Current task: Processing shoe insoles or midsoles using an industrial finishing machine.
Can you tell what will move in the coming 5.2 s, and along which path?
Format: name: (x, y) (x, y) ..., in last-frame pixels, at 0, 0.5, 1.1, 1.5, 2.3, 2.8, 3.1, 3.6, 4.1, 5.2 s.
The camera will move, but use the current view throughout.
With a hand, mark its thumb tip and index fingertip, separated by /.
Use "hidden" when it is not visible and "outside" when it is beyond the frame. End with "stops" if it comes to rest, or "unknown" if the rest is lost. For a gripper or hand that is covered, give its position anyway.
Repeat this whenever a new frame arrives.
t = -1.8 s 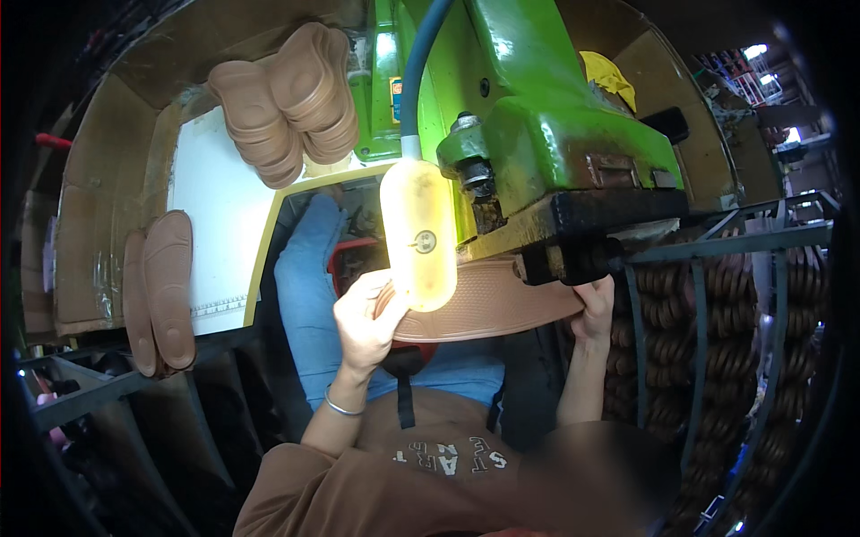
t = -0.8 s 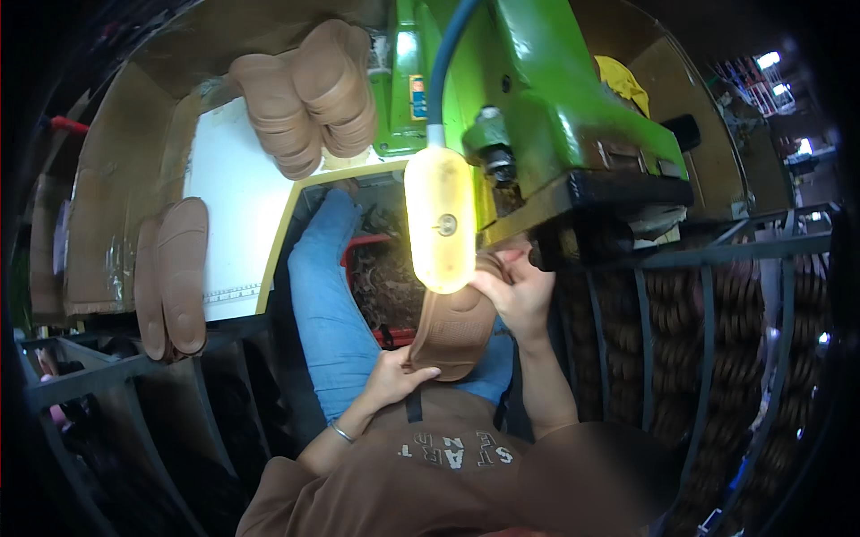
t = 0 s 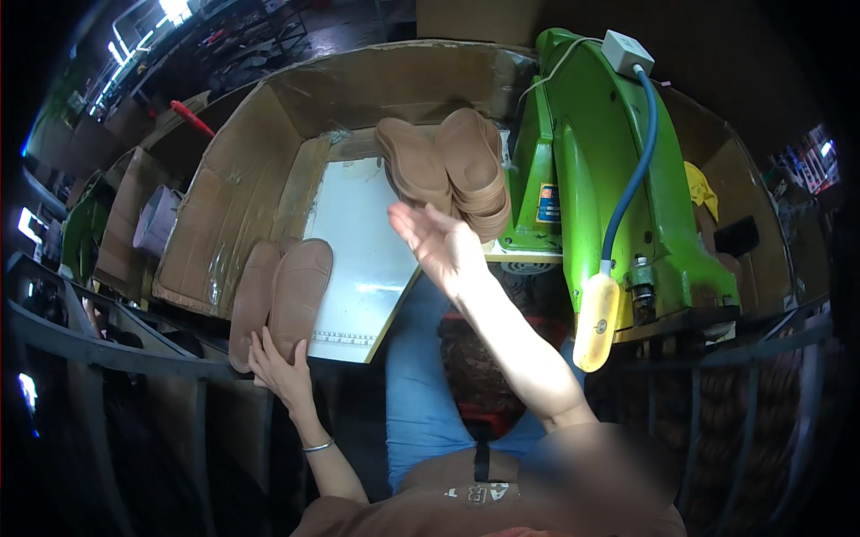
brown shoe sole: (300, 295) (306, 314) (544, 402) (560, 403) (585, 378) (520, 392) (533, 395) (558, 409) (562, 409) (547, 378)
left hand: (303, 346)/(264, 328) (296, 360)/(273, 357) (567, 391)/(546, 348) (587, 366)/(580, 359) (548, 365)/(546, 347) (453, 387)/(453, 378) (522, 401)/(523, 379) (555, 376)/(551, 365) (570, 371)/(569, 364) (490, 359)/(490, 339)
right hand: (433, 205)/(415, 204) (485, 371)/(478, 364) (527, 442)/(530, 422) (519, 453)/(526, 428) (654, 370)/(661, 353) (599, 376)/(601, 353) (575, 364)/(581, 334) (552, 465)/(553, 450) (529, 463)/(532, 441) (645, 359)/(644, 331)

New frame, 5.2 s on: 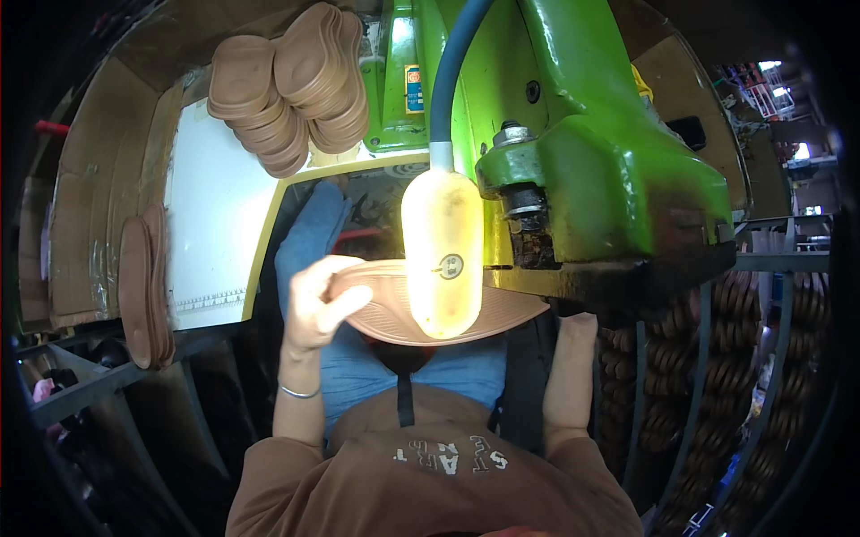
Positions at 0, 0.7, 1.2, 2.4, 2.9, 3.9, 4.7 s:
brown shoe sole: (443, 306) (464, 327) (651, 228) hidden hidden hidden hidden
brown shoe sole: (136, 291) (136, 291) (139, 274) (460, 342) (479, 334) (405, 309) (473, 331)
left hand: (364, 294)/(362, 268) (445, 375)/(440, 353) (160, 311)/(130, 307) (435, 332)/(413, 271) (488, 286)/(487, 276) (320, 301)/(323, 285) (477, 283)/(475, 275)
right hand: (573, 271)/(569, 236) (466, 282)/(479, 252) (687, 310)/(687, 294) (509, 360)/(518, 339) (471, 389)/(474, 359) (523, 275)/(522, 246) (448, 383)/(452, 352)

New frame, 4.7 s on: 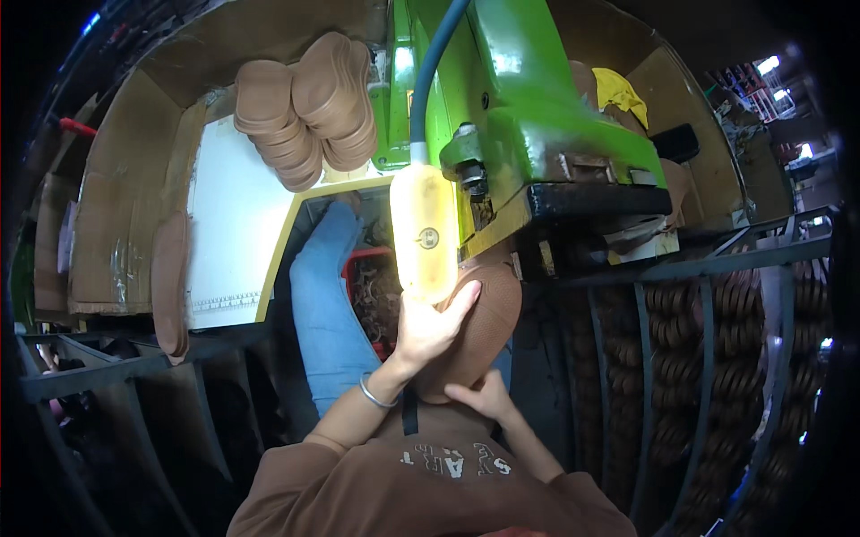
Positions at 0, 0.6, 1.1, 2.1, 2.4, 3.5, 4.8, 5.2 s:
brown shoe sole: (473, 333) (492, 309) (509, 321) (412, 322) (422, 335) (640, 150) hidden hidden
brown shoe sole: (171, 285) (171, 285) (171, 285) (171, 285) (171, 285) (170, 279) (485, 344) (490, 339)
left hand: (473, 285)/(473, 278) (437, 304)/(430, 280) (491, 283)/(485, 269) (338, 315)/(329, 301) (392, 369)/(387, 350) (173, 326)/(153, 316) (473, 312)/(461, 277) (489, 317)/(481, 292)
right hand: (451, 387)/(455, 358) (582, 296)/(582, 284) (507, 359)/(496, 338) (508, 272)/(511, 252) (432, 288)/(454, 258) (622, 184)/(627, 182) (486, 405)/(485, 383) (443, 403)/(443, 384)

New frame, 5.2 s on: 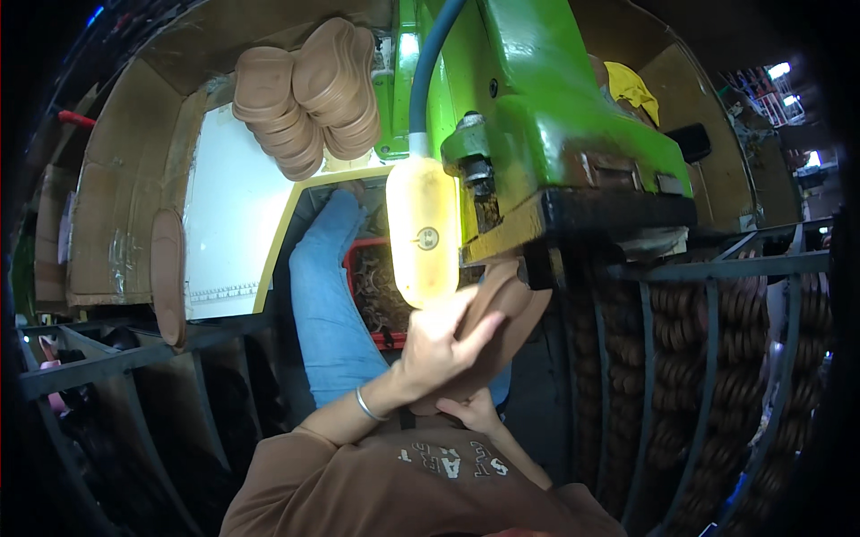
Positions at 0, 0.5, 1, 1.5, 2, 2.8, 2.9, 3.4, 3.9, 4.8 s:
brown shoe sole: (490, 338) (495, 339) (537, 310) (491, 301) (410, 323) (479, 339) (492, 337) (465, 345) (526, 309) (453, 327)
left hand: (491, 316)/(484, 290) (475, 317)/(467, 285) (485, 300)/(482, 272) (430, 300)/(433, 273) (334, 345)/(339, 331) (447, 311)/(443, 283) (458, 312)/(455, 282) (453, 301)/(452, 287) (464, 298)/(462, 290) (439, 349)/(438, 326)
right hand: (441, 400)/(441, 380) (509, 393)/(518, 371) (603, 319)/(609, 303) (584, 278)/(591, 255) (502, 290)/(511, 252) (509, 397)/(512, 381) (536, 387)/(540, 370) (470, 419)/(468, 392) (616, 298)/(618, 283) (476, 274)/(506, 237)

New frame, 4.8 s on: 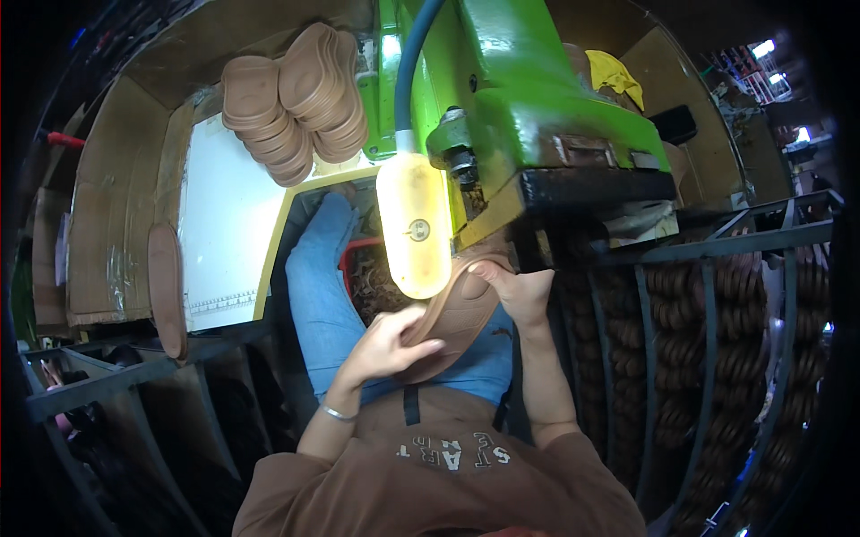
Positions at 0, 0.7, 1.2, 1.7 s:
brown shoe sole: (451, 320) (483, 327) (474, 290) (408, 311)
left hand: (439, 343)/(436, 321) (470, 301)/(467, 276) (411, 299)/(404, 269) (406, 303)/(392, 281)
right hand: (470, 267)/(497, 229) (504, 377)/(505, 361) (563, 266)/(566, 253) (454, 326)/(457, 307)

